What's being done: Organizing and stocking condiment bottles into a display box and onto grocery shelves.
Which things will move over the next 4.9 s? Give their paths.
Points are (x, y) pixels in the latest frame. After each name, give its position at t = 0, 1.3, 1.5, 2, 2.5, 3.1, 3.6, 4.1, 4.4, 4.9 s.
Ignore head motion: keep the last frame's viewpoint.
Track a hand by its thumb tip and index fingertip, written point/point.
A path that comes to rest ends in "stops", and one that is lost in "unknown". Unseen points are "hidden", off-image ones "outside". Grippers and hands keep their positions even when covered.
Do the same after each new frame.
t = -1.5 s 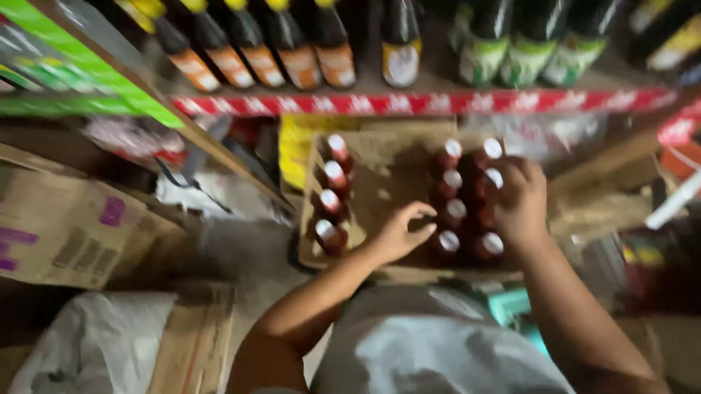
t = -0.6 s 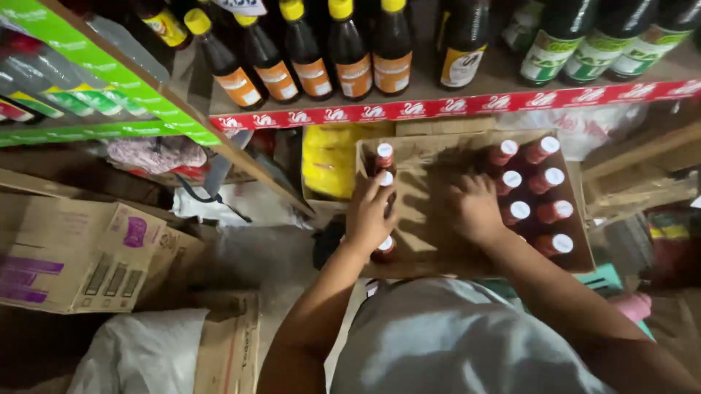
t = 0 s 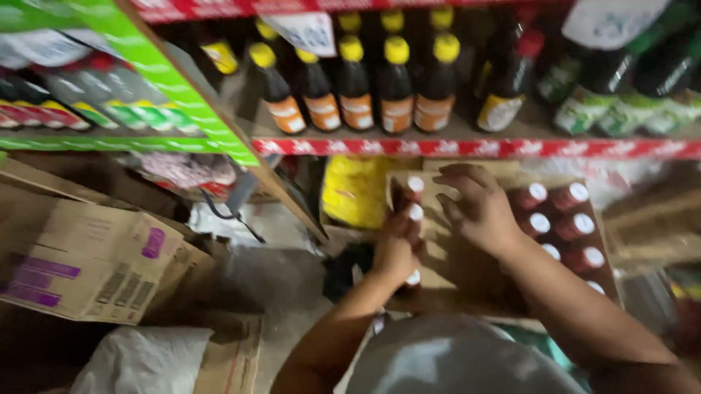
white-capped red ketchup bottle: hidden outside outside outside (345, 117) (465, 254) (468, 249) (469, 247) (477, 225) (463, 221)
white-capped red ketchup bottle: hidden outside outside outside (518, 122) (464, 193) (451, 193) (471, 196) stops
left hand: (426, 241)/(419, 220) outside outside outside (432, 186)/(405, 151) (464, 277)/(465, 243) (463, 276)/(461, 242) (445, 266)/(443, 241) (453, 236)/(454, 217) (431, 229)/(423, 206)
right hand: (444, 203)/(439, 180) outside outside outside (563, 166)/(583, 108) (441, 208)/(454, 191) (445, 208)/(448, 184) (467, 263)/(457, 236) (460, 232)/(463, 212) (448, 230)/(458, 206)

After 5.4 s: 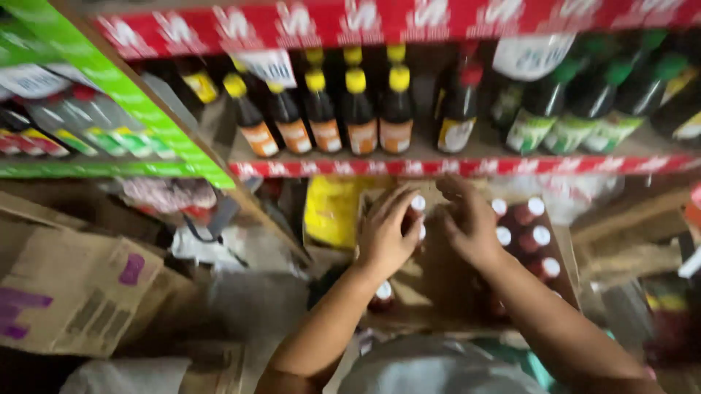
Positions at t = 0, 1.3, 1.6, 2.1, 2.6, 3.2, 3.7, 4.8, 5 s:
white-capped red ketchup bottle: outside outside outside outside outside outside outside (403, 130) (408, 234)
white-capped red ketchup bottle: outside outside outside outside outside outside outside (563, 76) (511, 184)
left hand: (421, 217)/(415, 188) outside outside outside outside outside outside (428, 180)/(393, 117) (422, 262)/(416, 228)
right hand: (443, 212)/(452, 173) outside outside outside outside outside outside (523, 108)/(536, 68) (492, 215)/(499, 167)

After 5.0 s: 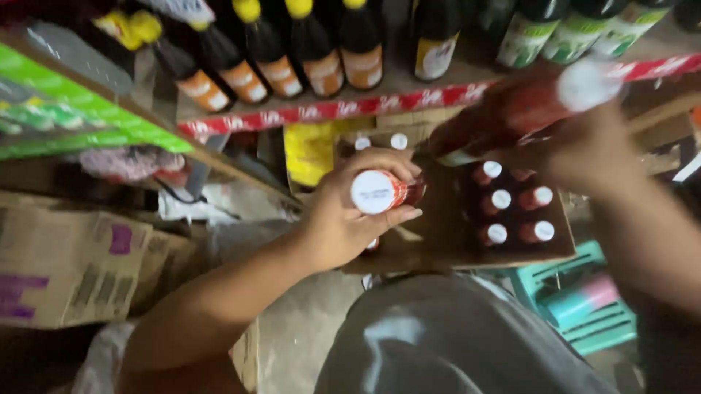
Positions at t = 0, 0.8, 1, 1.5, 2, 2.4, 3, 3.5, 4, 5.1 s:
white-capped red ketchup bottle: (394, 192) (415, 255) (409, 253) (415, 251) (414, 242) stops
white-capped red ketchup bottle: (515, 115) (411, 211) (404, 216) (409, 216) (452, 213) stops
left hand: (414, 218)/(404, 181) (425, 264)/(421, 246) (410, 254)/(417, 243) (420, 257)/(420, 248) (408, 122)/(405, 107) outside outside outside outside outside
right hand: (492, 153)/(500, 94) (405, 224)/(406, 202) (403, 225)/(401, 205) (410, 221)/(405, 201) (431, 133)/(420, 98) (415, 64)/(402, 19) outside outside outside outside

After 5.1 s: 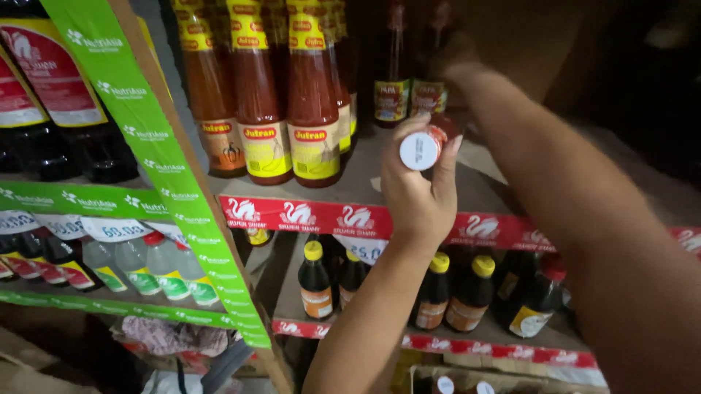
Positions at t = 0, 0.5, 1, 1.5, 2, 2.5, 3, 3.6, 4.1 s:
white-capped red ketchup bottle: (430, 142) (446, 155) (539, 317) outside outside (551, 387) outside outside outside
white-capped red ketchup bottle: (432, 68) (528, 198) outside outside outside outside stops
left hand: (457, 140)/(423, 126) (446, 148)/(417, 133) (507, 306)/(469, 289) outside outside/(563, 386) outside/(552, 372) outside/(550, 382) outside/(559, 387) outside
right hand: (429, 44)/(440, 31) (537, 145)/(541, 127) outside outside outside outside outside outside outside

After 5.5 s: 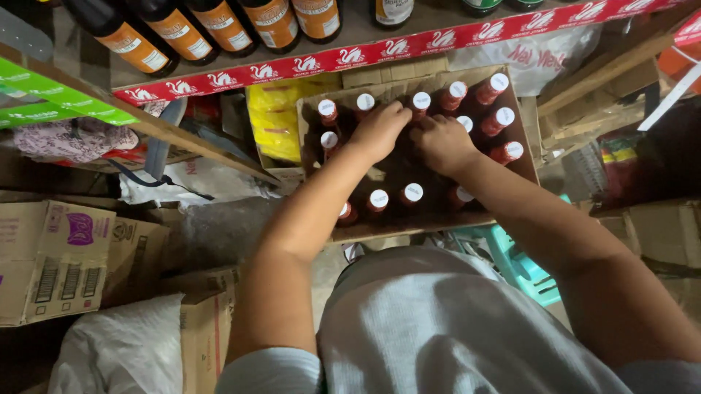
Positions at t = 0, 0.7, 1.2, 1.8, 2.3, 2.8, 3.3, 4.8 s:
white-capped red ketchup bottle: (392, 131) (388, 131) (388, 131) (388, 131) (392, 111) stops
white-capped red ketchup bottle: (377, 202) (376, 197) (360, 142) (364, 143) (364, 146) (369, 149) stops
white-capped red ketchup bottle: (411, 196) (406, 192) (395, 162) (394, 162) (394, 162) (394, 162) (396, 149) (400, 152)
left hand: (397, 125)/(405, 121) (379, 207)/(380, 191) (364, 145)/(373, 138) (365, 150)/(371, 134) (368, 156)/(366, 135) (371, 161)/(370, 140) (370, 161)/(367, 142) (226, 41)/outside
right hand: (422, 147)/(419, 142) (408, 202)/(400, 189) (394, 170)/(387, 156) (390, 162)/(390, 142) (390, 118)/(389, 97) (391, 114)/(383, 93) (400, 155)/(390, 142) (229, 25)/outside

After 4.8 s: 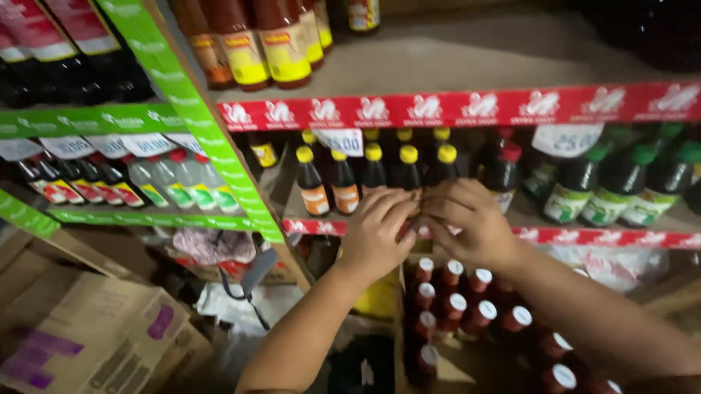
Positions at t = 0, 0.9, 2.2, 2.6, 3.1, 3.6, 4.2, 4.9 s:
white-capped red ketchup bottle: (364, 15) outside hidden (534, 344) (517, 357) (531, 361) (513, 355) (513, 355)
white-capped red ketchup bottle: (427, 360) (427, 360) (427, 360) (433, 375) (454, 373) (484, 355) (473, 353) (473, 353)
white-capped red ketchup bottle: (558, 378) (558, 378) (558, 378) (558, 378) hidden hidden (538, 393) (524, 379)
left hand: (415, 227)/(415, 203) (350, 83)/(334, 66) (410, 239)/(403, 216) (438, 389)/(441, 361) (466, 385)/(463, 365) (490, 365)/(494, 340) (435, 348)/(434, 323) (443, 348)/(446, 336)
right hand: (427, 222)/(425, 209) (335, 12)/outside unknown

